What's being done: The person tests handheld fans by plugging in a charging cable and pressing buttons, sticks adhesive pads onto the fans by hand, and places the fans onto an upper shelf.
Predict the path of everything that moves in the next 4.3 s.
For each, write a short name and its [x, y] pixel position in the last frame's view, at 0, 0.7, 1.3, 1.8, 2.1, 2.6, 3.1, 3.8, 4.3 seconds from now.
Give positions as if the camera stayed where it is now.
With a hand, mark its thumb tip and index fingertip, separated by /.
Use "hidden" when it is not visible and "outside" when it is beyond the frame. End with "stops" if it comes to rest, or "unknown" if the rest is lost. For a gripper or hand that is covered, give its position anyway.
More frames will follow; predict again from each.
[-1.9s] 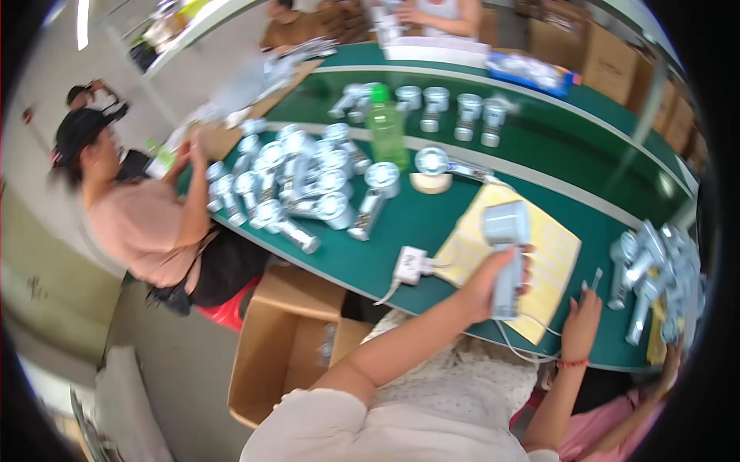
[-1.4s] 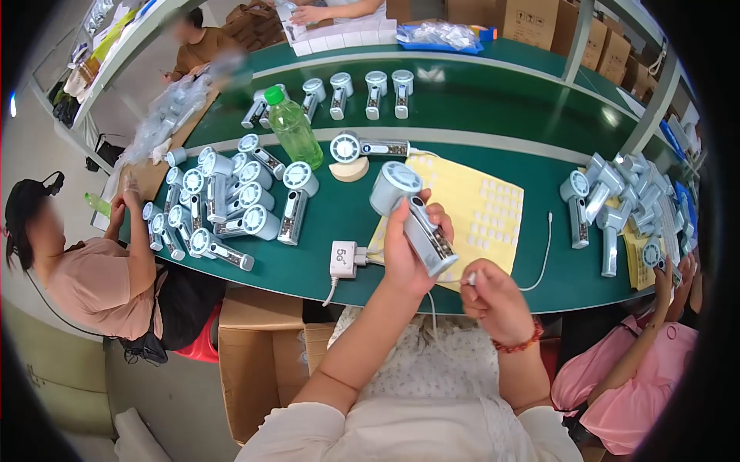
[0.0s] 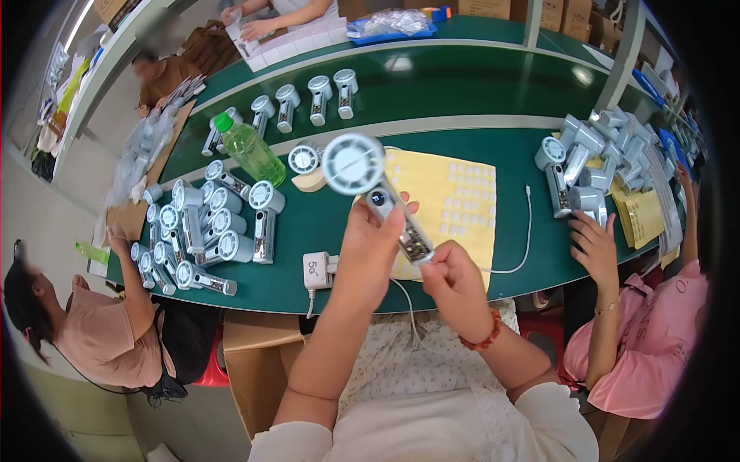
light blue handheld fan: [372, 191] [383, 72] [392, 74] [369, 85] stops
light blue handheld fan: [554, 173] [554, 173] [548, 173] [447, 169] [395, 213] [391, 223] [370, 244] [394, 176] [391, 69]
white charging cable: [408, 300] [447, 312] [495, 309] [430, 300] [429, 305] [427, 313] [427, 305] [425, 294] [478, 298]
left hand: [395, 204]/[386, 185] [391, 78]/[375, 79] [422, 95]/[403, 75] [451, 156]/[472, 154] [369, 192]/[418, 193] [366, 212]/[411, 209] [369, 273]/[392, 248] [403, 189]/[411, 181] [410, 75]/[401, 78]
right hand: [424, 269]/[427, 270] [553, 222]/[565, 202] [563, 201]/[563, 210] [494, 234]/[473, 238] [459, 282]/[447, 294] [441, 303]/[422, 313] [417, 318]/[402, 332] [434, 268]/[422, 277] [529, 181]/[539, 154]

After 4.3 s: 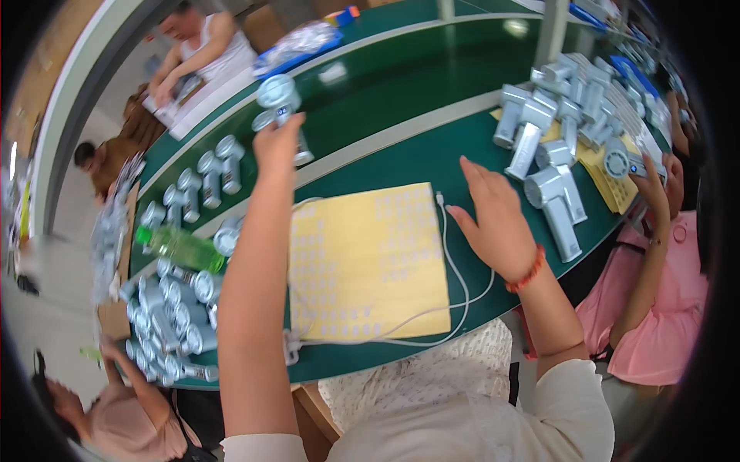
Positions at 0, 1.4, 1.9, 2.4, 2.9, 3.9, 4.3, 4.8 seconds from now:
light blue handheld fan: [283, 113] [261, 156] stops
light blue handheld fan: [553, 208] [377, 295] [374, 330] [371, 343] [366, 406] [324, 350] [306, 346] [280, 286]
light blue handheld fan: [563, 173] [560, 173] [431, 320] [405, 338] [405, 409] [368, 338] [368, 328] [363, 257]
left hand: [299, 116]/[294, 121] [357, 304]/[386, 300] [359, 348]/[371, 335] [361, 369]/[361, 343] [355, 419]/[361, 439] [306, 358]/[326, 338] [329, 372]/[295, 340] [301, 297]/[292, 282]
right hand: [462, 204]/[467, 168] [561, 193]/[575, 185] [437, 332]/[424, 308] [400, 360]/[393, 325] [413, 428]/[403, 440] [373, 348]/[372, 332] [373, 328]/[349, 325] [351, 263]/[373, 216]

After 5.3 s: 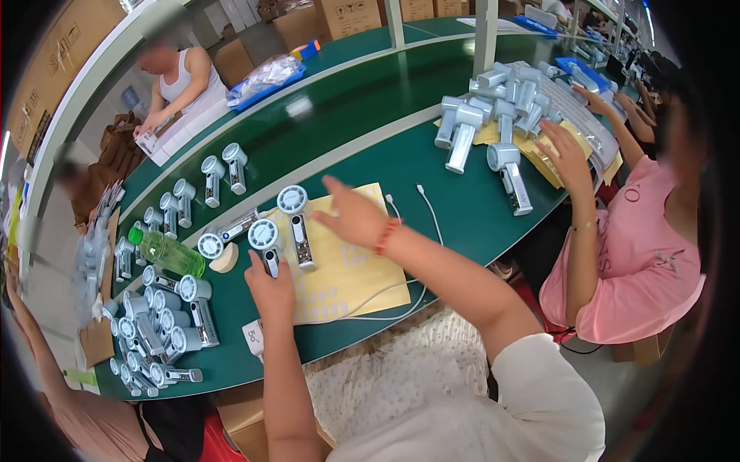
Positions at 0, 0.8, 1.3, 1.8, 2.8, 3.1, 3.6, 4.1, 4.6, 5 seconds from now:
light blue handheld fan: [509, 176] [367, 235] [297, 318] [260, 351] [278, 346] [282, 345] [301, 400] [266, 358] [277, 340] [275, 345]
light blue handheld fan: [465, 136] [465, 136] [465, 136] [474, 135] [301, 327] [306, 329] [321, 387] [330, 323] [341, 301] [353, 300]
left hand: [283, 262]/[249, 252] [363, 272]/[348, 236] [288, 323]/[303, 306] [249, 350]/[274, 338] [282, 347]/[291, 333] [304, 357]/[290, 331] [322, 401]/[334, 424] [282, 367]/[265, 343] [264, 343]/[291, 321] [264, 347]/[295, 325]
right hand: [318, 216]/[332, 185] [400, 279]/[400, 244] [473, 155]/[485, 161] [469, 136]/[474, 147] [308, 325]/[306, 312] [324, 342]/[305, 314] [362, 385]/[348, 409] [343, 333]/[334, 311] [352, 322]/[351, 280] [359, 307]/[345, 290]

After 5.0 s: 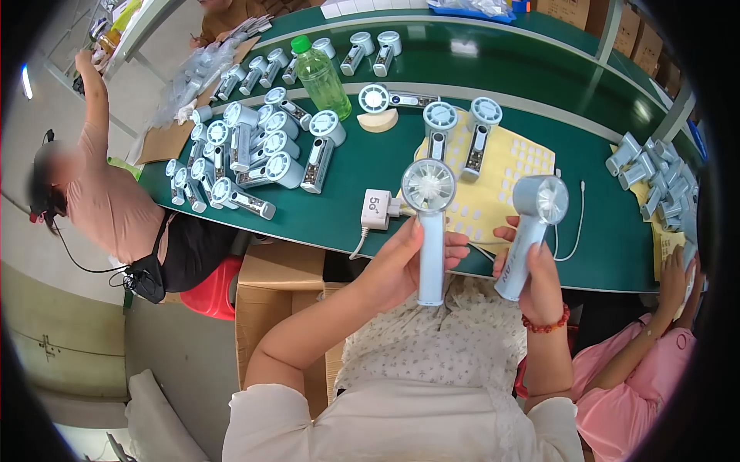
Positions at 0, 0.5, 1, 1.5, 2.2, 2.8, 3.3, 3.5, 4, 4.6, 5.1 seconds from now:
light blue handheld fan: [430, 225] [421, 225] [442, 213] [530, 170] [524, 149] [512, 149] stops
light blue handheld fan: [531, 231] [500, 238] [536, 223] [565, 166] [560, 158] stops
light blue handheld fan: hidden hidden hidden hidden hidden [630, 152] [624, 154] [622, 158] [620, 194] [491, 183] [467, 218]
light blue handheld fan: hidden hidden hidden hidden hidden [649, 167] [645, 165] [646, 170] [633, 199] [582, 215] [524, 220]
left hand: [417, 219]/[449, 219] [407, 227]/[435, 222] [442, 224]/[451, 211] [528, 170]/[531, 170] [518, 168]/[501, 129] [540, 221]/[549, 180] [489, 286]/[499, 266] [495, 297]/[507, 279] [539, 271]/[543, 243] [468, 173]/[508, 183] [479, 226]/[469, 206]
right hand: [530, 241]/[512, 220] [508, 258]/[498, 229] [530, 239]/[532, 213] [553, 180]/[562, 167] [605, 186]/[618, 171] [617, 156]/[634, 158] [613, 161]/[631, 164] [613, 171]/[632, 173] [605, 226]/[626, 212] [582, 247]/[573, 214] [521, 233]/[519, 215]

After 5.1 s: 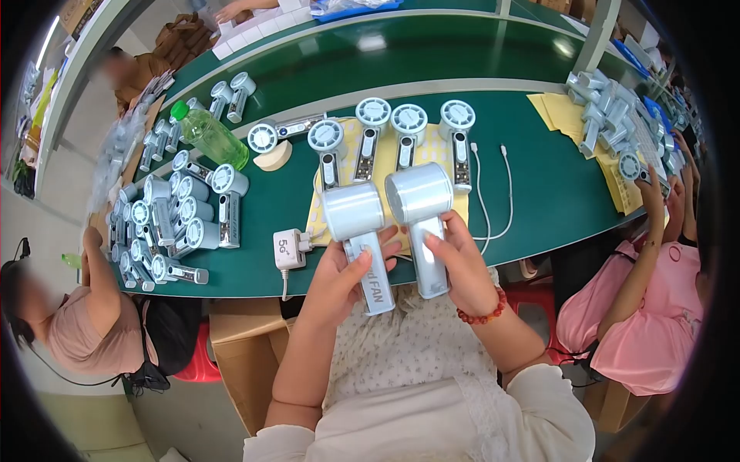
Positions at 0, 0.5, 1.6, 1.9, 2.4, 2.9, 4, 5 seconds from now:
light blue handheld fan: [459, 141] [459, 141] [459, 141] [459, 141] [459, 141] [459, 141] [456, 135] [454, 123]
light blue handheld fan: [361, 240] [371, 280] [344, 244] [355, 256] [504, 142] [492, 123] [484, 135] [484, 135]
light blue handheld fan: [423, 223] [443, 258] [427, 229] [438, 241] [543, 153] [525, 136] [517, 108] [517, 108]
left hand: [372, 248]/[369, 222] [385, 284]/[384, 245] [348, 264]/[348, 235] [347, 260]/[378, 240] [517, 154]/[489, 132] [513, 139]/[490, 130] [327, 142]/[315, 129] [324, 138]/[319, 118]
right hand: [428, 235]/[426, 213] [428, 264]/[432, 229] [436, 251]/[439, 228] [453, 250]/[417, 237] [544, 154]/[553, 158] [521, 130]/[535, 137] [460, 123]/[464, 105] [459, 111]/[455, 88]

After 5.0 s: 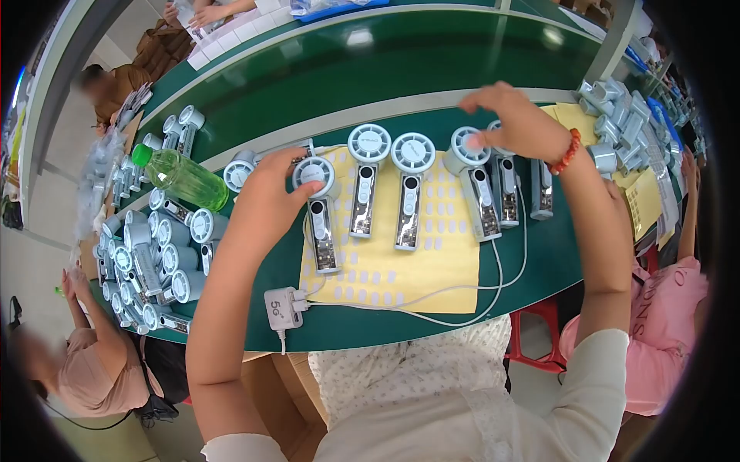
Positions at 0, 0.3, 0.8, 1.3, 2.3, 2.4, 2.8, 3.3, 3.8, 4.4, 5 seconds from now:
light blue handheld fan: [365, 177] [365, 177] [371, 198] [376, 202] stops
left hand: [312, 184]/[303, 157] [370, 162]/[375, 124] [379, 171]/[367, 141] [384, 173]/[366, 145] [381, 178]/[369, 149] [380, 181]/[370, 151] [360, 169]/[347, 130] [511, 273]/[516, 231] [485, 251]/[497, 215] [493, 248]/[498, 215] [498, 240]/[514, 209]
right hand: [474, 145]/[469, 114] [416, 167]/[404, 133] [417, 163]/[400, 139] [409, 164]/[402, 141] [429, 167]/[404, 147] [429, 166]/[403, 146] [450, 127]/[428, 98] [500, 151]/[482, 111] [474, 159]/[467, 131] [493, 127]/[481, 102] [501, 145]/[496, 121]

